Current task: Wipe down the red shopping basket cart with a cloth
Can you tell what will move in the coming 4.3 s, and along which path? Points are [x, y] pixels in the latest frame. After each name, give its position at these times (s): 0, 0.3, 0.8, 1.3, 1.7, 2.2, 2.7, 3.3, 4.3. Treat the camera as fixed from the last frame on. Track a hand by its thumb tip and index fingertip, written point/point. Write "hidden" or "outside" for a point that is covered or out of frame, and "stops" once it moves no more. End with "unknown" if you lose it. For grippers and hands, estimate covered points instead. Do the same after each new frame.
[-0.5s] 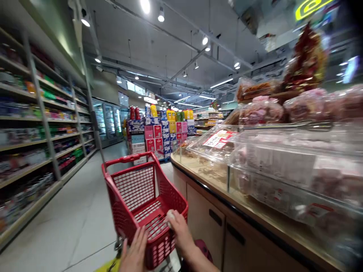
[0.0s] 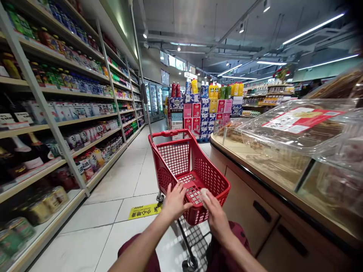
red shopping basket cart: [187, 180] [188, 178] [183, 181] [172, 188] [170, 190] [172, 191] [174, 192] [173, 191] [176, 193]
small white cloth: [204, 193] [200, 197] [230, 190] [201, 181] [197, 182] [208, 184] [202, 185] [227, 183] [197, 182]
left hand: [192, 205]/[189, 192] [196, 202]/[187, 192] [183, 189]/[181, 178] [185, 196]/[185, 182] [179, 198]/[180, 185] [181, 200]/[180, 185] [171, 203]/[171, 183] [174, 204]/[173, 184] [161, 199]/[162, 179]
right hand: [212, 210]/[202, 196] [209, 210]/[198, 198] [237, 195]/[230, 188] [211, 190]/[203, 179] [198, 192]/[194, 180] [214, 193]/[207, 182] [215, 197]/[208, 183] [222, 193]/[216, 180] [208, 194]/[199, 181]

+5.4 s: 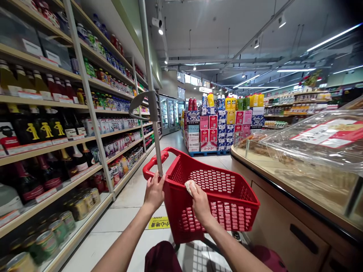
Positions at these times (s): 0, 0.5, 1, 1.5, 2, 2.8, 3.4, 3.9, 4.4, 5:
small white cloth: [190, 186] [198, 187] [217, 190] [260, 202] [250, 206] [216, 213] [196, 196] [179, 198] [177, 192] [212, 191]
left hand: [158, 187]/[165, 173] [163, 189]/[166, 175] [181, 197]/[182, 180] [193, 204]/[194, 186] [194, 204]/[195, 186] [187, 206]/[190, 187] [171, 198]/[176, 181] [169, 196]/[175, 181] [167, 195]/[174, 180] [188, 199]/[191, 185]
right hand: [194, 195]/[185, 183] [199, 195]/[191, 183] [228, 204]/[218, 189] [263, 214]/[258, 201] [258, 223]/[249, 209] [223, 214]/[213, 206] [202, 207]/[193, 201] [183, 201]/[176, 194] [182, 200]/[176, 197] [218, 207]/[211, 199]

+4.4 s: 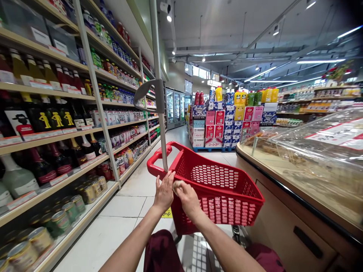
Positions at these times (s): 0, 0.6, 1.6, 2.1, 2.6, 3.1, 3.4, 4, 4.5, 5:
small white cloth: [178, 186] [213, 187] [240, 202] [259, 204] [231, 188] [249, 192] [226, 186] [239, 190] [217, 185] [225, 187]
left hand: [168, 188]/[175, 174] [188, 193]/[192, 180] [198, 201]/[203, 184] unknown
right hand: [182, 194]/[177, 191] [219, 204]/[212, 196] [247, 212]/[239, 202] [265, 216]/[257, 204] [244, 201]/[232, 189] [251, 206]/[242, 190] [241, 204]/[229, 188] [241, 202]/[232, 187] [232, 202]/[221, 187] [230, 201]/[220, 185]

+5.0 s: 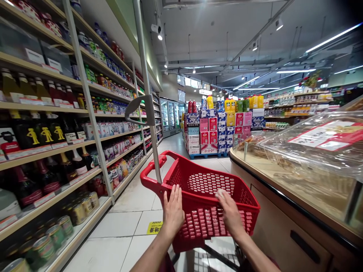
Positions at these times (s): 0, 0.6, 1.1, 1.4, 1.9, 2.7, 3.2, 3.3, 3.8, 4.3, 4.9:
small white cloth: [220, 194] [205, 192] [175, 182] [200, 189] [218, 188] [229, 190] [242, 190] [248, 192] [221, 189] [240, 192] [213, 190]
left hand: [182, 210]/[183, 189] [186, 214]/[187, 193] [154, 198]/[158, 180] [155, 199]/[160, 182] [181, 198]/[183, 184] [193, 205]/[195, 188] [193, 208]/[197, 189] stops
right hand: [226, 208]/[215, 193] [213, 206]/[204, 191] [179, 193]/[173, 182] [198, 198]/[189, 185] [219, 199]/[209, 187] [242, 204]/[231, 189] [245, 204]/[235, 189] [245, 203]/[237, 188] [236, 203]/[224, 190] [240, 204]/[230, 189] [228, 206]/[217, 190]

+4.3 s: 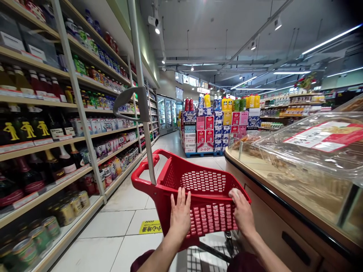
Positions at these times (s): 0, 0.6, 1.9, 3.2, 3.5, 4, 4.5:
small white cloth: [233, 193] [205, 192] [155, 180] [159, 198] [161, 227] [202, 189] [205, 188]
left hand: [185, 212]/[189, 192] [185, 212]/[189, 192] [139, 199]/[145, 180] [139, 201]/[147, 181] [137, 201]/[145, 181] [172, 205]/[176, 188] [182, 204]/[185, 188]
right hand: [233, 206]/[223, 190] [220, 207]/[210, 192] [159, 193]/[153, 181] [166, 214]/[157, 206] [166, 224]/[157, 217] [202, 202]/[192, 187] [222, 202]/[211, 189]

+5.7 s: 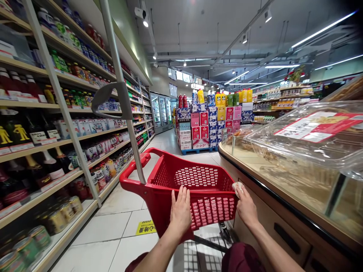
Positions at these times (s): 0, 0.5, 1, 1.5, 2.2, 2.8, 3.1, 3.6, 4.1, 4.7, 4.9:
small white cloth: [237, 187] [211, 188] [212, 186] [223, 187] [219, 187] [196, 188] [194, 188] [200, 187] [199, 188] [187, 187] [175, 187]
left hand: [188, 209]/[189, 191] [190, 211]/[190, 191] [189, 213]/[190, 192] [189, 212]/[189, 192] [189, 211]/[189, 192] [188, 213]/[189, 193] [187, 212]/[187, 193] [182, 210]/[183, 192] [182, 211]/[183, 192] [173, 210]/[175, 192] [168, 208]/[170, 190]
right hand: [233, 201]/[225, 185] [224, 202]/[213, 187] [220, 201]/[210, 186] [224, 201]/[214, 184] [222, 202]/[212, 184] [210, 201]/[198, 188] [209, 202]/[198, 188] [206, 201]/[194, 187] [205, 201]/[194, 187] [192, 201]/[181, 187] [188, 201]/[178, 188]

